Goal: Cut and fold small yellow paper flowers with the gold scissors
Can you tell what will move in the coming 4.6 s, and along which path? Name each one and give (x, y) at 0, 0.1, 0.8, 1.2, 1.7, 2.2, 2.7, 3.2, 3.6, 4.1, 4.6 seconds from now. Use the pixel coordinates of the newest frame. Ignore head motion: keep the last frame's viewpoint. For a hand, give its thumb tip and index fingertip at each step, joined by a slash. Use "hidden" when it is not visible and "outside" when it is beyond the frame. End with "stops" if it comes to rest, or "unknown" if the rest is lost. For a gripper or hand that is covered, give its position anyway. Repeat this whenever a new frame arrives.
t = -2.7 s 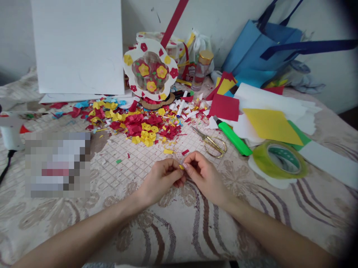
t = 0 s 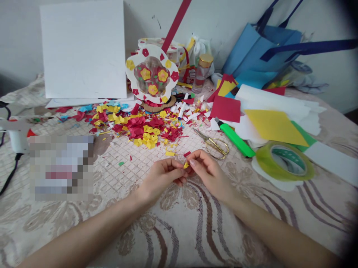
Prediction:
small yellow paper piece: (186, 165) (185, 164) hidden hidden (184, 163) (183, 163) (186, 166) (178, 155) (175, 152) stops
gold scissors: (211, 142) (211, 142) (211, 142) (211, 142) (210, 141) (203, 151) (197, 158) (196, 169) (193, 173) stops
left hand: (188, 171)/(184, 171) (187, 170)/(183, 170) (190, 174)/(186, 176) (190, 170)/(185, 175) (187, 164)/(182, 170) (186, 163)/(182, 168) (190, 169)/(184, 167) (181, 156)/(176, 162) (176, 154)/(173, 159) stops
right hand: (190, 162)/(188, 164) (189, 162)/(188, 163) (186, 166)/(190, 171) (188, 166)/(189, 173) (213, 145)/(217, 146) (194, 158)/(195, 158) (185, 166)/(189, 170) (189, 178)/(193, 181) (184, 183)/(195, 187) (184, 182)/(197, 187) (189, 181)/(196, 188)

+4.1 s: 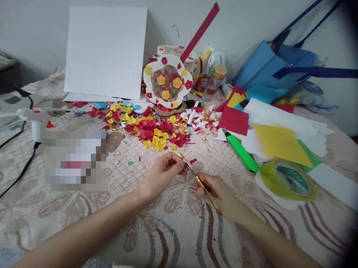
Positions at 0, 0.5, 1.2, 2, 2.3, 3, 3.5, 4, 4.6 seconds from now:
gold scissors: (199, 180) (199, 182) (200, 181) (204, 183) (204, 182) (205, 180) (207, 179) (212, 182) (208, 184)
right hand: (192, 189)/(202, 195) (197, 189)/(201, 196) (193, 186)/(203, 195) (197, 193)/(207, 198) (197, 193)/(210, 198) (198, 188)/(209, 196) (203, 189)/(213, 194) (211, 192)/(217, 197) (203, 192)/(221, 196)

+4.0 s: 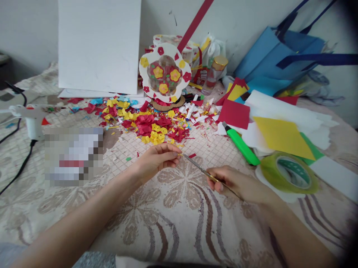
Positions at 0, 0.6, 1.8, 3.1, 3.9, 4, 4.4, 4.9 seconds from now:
gold scissors: (211, 176) (207, 179) (206, 174) (208, 172) (205, 176) stops
right hand: (209, 186)/(216, 191) (202, 186)/(220, 191) (200, 181)/(211, 188) (201, 176)/(213, 186) (199, 187)/(210, 189) (198, 184)/(211, 189) (197, 182)/(209, 190) (197, 181)/(210, 188)

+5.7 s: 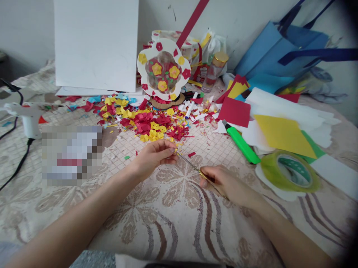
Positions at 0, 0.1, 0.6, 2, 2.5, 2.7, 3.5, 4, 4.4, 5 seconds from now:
small yellow paper piece: (176, 150) (176, 150) (177, 152) (177, 153) (178, 153) (182, 156) (189, 165) stops
gold scissors: (202, 175) (202, 175) (203, 175) (203, 174) (215, 154) (211, 152) stops
left hand: (177, 150)/(174, 150) (177, 150)/(174, 149) (177, 152)/(176, 151) (176, 153)/(177, 152) (176, 151)/(175, 148) (182, 156)/(181, 153) (193, 170)/(188, 163) (193, 169)/(188, 162) (189, 168)/(188, 162) (188, 166)/(186, 160)
right hand: (195, 183)/(206, 188) (195, 183)/(206, 188) (195, 181)/(211, 188) (196, 179)/(209, 187) (213, 160)/(221, 161) (214, 156)/(211, 153) (191, 166)/(192, 169) stops

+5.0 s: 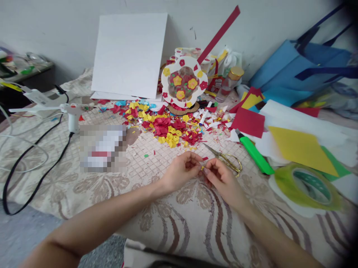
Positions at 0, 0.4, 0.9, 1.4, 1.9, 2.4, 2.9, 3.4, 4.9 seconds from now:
left hand: (203, 168)/(201, 163) (202, 171)/(206, 167) (202, 171)/(205, 166) (203, 173)/(204, 169) (206, 172)/(203, 165) stops

